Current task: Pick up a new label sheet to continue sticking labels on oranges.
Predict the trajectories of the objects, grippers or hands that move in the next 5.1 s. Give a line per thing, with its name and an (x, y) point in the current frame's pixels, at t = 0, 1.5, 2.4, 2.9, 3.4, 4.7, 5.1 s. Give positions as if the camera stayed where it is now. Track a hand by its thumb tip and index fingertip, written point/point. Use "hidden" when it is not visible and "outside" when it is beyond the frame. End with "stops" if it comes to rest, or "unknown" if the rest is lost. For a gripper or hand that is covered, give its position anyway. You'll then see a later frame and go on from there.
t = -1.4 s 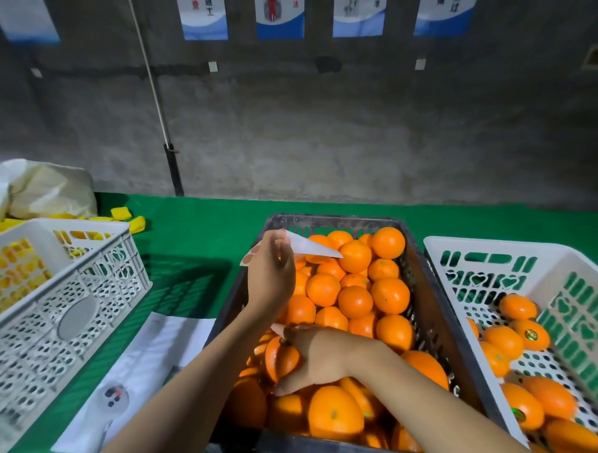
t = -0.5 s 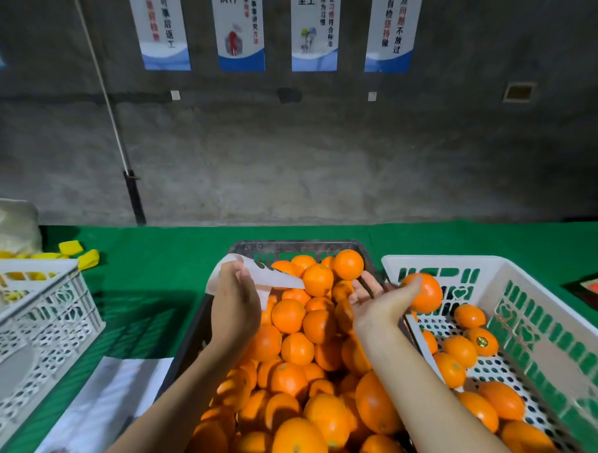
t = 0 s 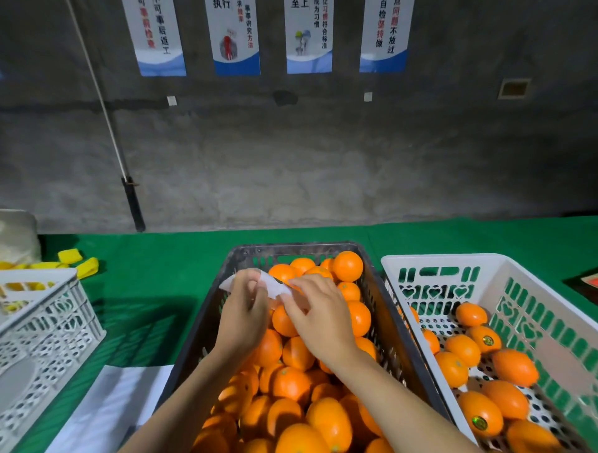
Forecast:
sheet of round labels: (266, 284) (260, 294) (238, 289) (243, 294) (249, 296) (290, 360) (286, 300)
orange: (316, 331) (316, 331) (316, 331) (312, 326) (313, 308) (449, 323) (449, 323)
left hand: (262, 282)/(265, 288) (265, 290)/(264, 296) (218, 275)/(220, 267) (228, 277)/(233, 273) (232, 280)/(237, 270) (269, 303)/(267, 308) (289, 292)/(283, 273)
right hand: (284, 295)/(287, 282) (273, 300)/(265, 304) (318, 302)/(320, 309) (312, 333)/(315, 320) (303, 316)/(322, 288) (276, 291)/(277, 278) (300, 278)/(293, 277)

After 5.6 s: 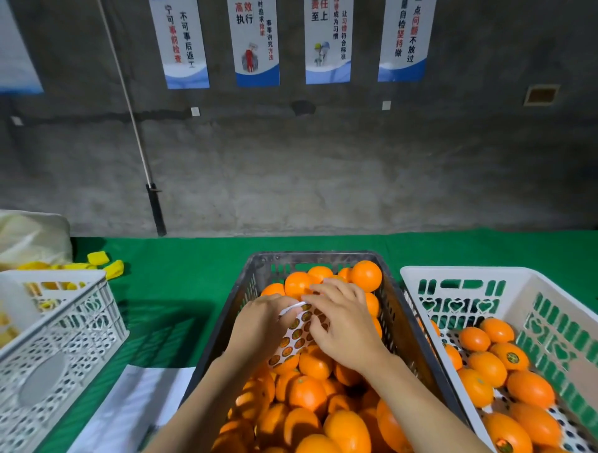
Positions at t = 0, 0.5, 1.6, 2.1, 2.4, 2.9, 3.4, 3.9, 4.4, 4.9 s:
sheet of round labels: (295, 333) (301, 347) (300, 349) (303, 330) (275, 286) (287, 293) (289, 294) (290, 296) (268, 276) (286, 292)
orange: (316, 363) (316, 363) (316, 363) (316, 363) (316, 363) (316, 363) (316, 363) (313, 361) (312, 315) (425, 291)
left hand: (299, 304)/(299, 310) (301, 310)/(291, 319) (304, 318)/(304, 327) (293, 300)/(290, 318) (256, 277)/(257, 287) (269, 280)/(268, 291) (272, 283)/(271, 289) (274, 285)/(273, 293) (247, 274)/(249, 288) (268, 281)/(269, 291)
right hand: (313, 316)/(302, 297) (314, 304)/(301, 305) (310, 308)/(306, 306) (322, 292)/(317, 292) (334, 315)/(335, 332) (318, 351)/(319, 359) (318, 351)/(327, 353) (296, 363)/(323, 379) (306, 297)/(326, 333) (431, 290)/(389, 291)

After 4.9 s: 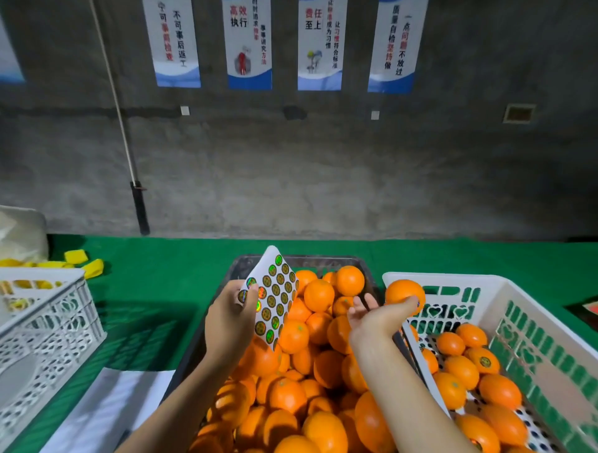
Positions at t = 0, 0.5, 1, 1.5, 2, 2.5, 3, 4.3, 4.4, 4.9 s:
sheet of round labels: (271, 295) (293, 308) (286, 345) (283, 345) (253, 277) (263, 282) (264, 283) (250, 275) (256, 281) (287, 293)
orange: (292, 336) (292, 336) (292, 336) (292, 336) (292, 336) (292, 336) (292, 336) (315, 297) (332, 278) (449, 331)
left hand: (254, 284)/(254, 294) (268, 295)/(270, 319) (279, 307)/(282, 322) (274, 305)/(267, 326) (238, 286)/(239, 295) (243, 283)/(245, 296) (246, 284)/(247, 294) (238, 287)/(239, 299) (243, 290)/(245, 301) (263, 298)/(265, 309)
right hand: (410, 296)/(371, 296) (327, 280)/(326, 279) (289, 309)/(284, 296) (286, 311)/(288, 313) (306, 317)/(304, 320) (300, 331)/(297, 336) (298, 326)/(300, 314) (301, 295)/(330, 295) (325, 273)/(338, 284) (409, 285)/(389, 286)

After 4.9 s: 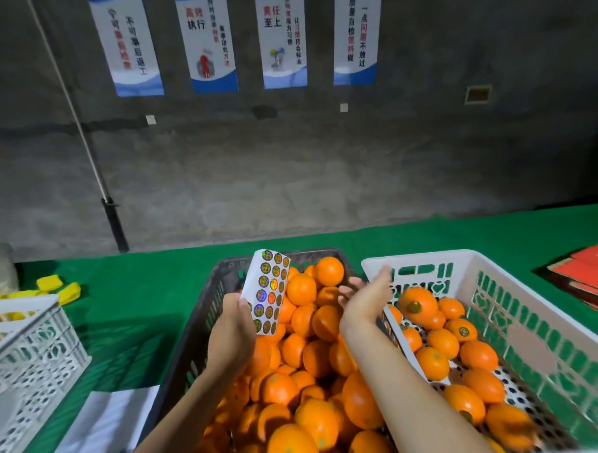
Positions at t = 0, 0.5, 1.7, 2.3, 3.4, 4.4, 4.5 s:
sheet of round labels: (266, 290) (269, 284) (272, 327) (266, 333) (268, 335) (235, 277) (234, 277)
left hand: (243, 298)/(247, 309) (270, 309)/(270, 299) (256, 313)/(257, 283) (254, 314)/(261, 284) (257, 312)/(262, 281) (209, 291)/(205, 272) (213, 292)/(209, 271)
right hand: (382, 268)/(365, 271) (265, 307)/(267, 292) (272, 318)/(269, 306) (269, 325)/(265, 315) (269, 328)/(267, 319) (231, 357)/(232, 364) (232, 358)/(233, 359)

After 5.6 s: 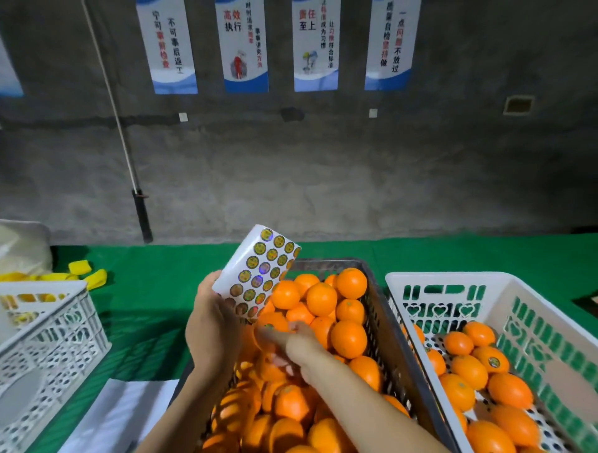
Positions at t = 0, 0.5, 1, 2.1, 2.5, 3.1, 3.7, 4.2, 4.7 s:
sheet of round labels: (257, 272) (285, 302) (288, 305) (297, 340) (295, 348) (264, 316) (257, 298) stops
orange: (272, 332) (399, 299) (517, 373) stops
left hand: (220, 293)/(222, 273) (243, 302)/(247, 287) (257, 314)/(273, 297) (285, 307)/(287, 315) (277, 305)/(274, 327) (227, 295)/(241, 307) (206, 295)/(213, 298) (207, 299)/(213, 301) (209, 299)/(214, 300)
right hand: (263, 328)/(282, 329) (404, 293)/(378, 303) (306, 292)/(302, 290) (296, 293)/(301, 318) (294, 295)/(286, 292) (297, 298)/(296, 307) (299, 388)/(296, 385) (292, 396)/(301, 388) (272, 412)/(296, 378)

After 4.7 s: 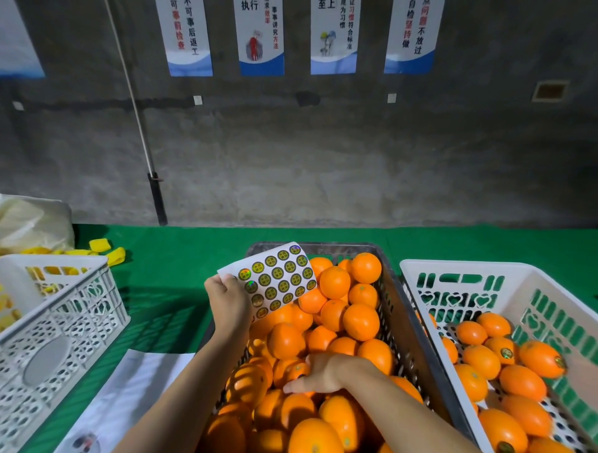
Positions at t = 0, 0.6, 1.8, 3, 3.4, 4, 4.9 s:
sheet of round labels: (271, 279) (268, 271) (294, 302) (299, 315) (301, 323) (286, 296) (280, 287)
orange: (301, 377) (371, 275) (450, 312) stops
left hand: (224, 276)/(230, 278) (225, 278)/(229, 281) (281, 276)/(294, 285) (292, 283)/(294, 293) (288, 283)/(294, 304) (253, 270)/(264, 274) (237, 265)/(248, 263)
right hand: (283, 387)/(307, 357) (388, 273)/(360, 283) (289, 290)/(295, 273) (304, 282)/(302, 284) (307, 281)/(304, 283) (324, 275)/(320, 281) (288, 351)/(294, 343)

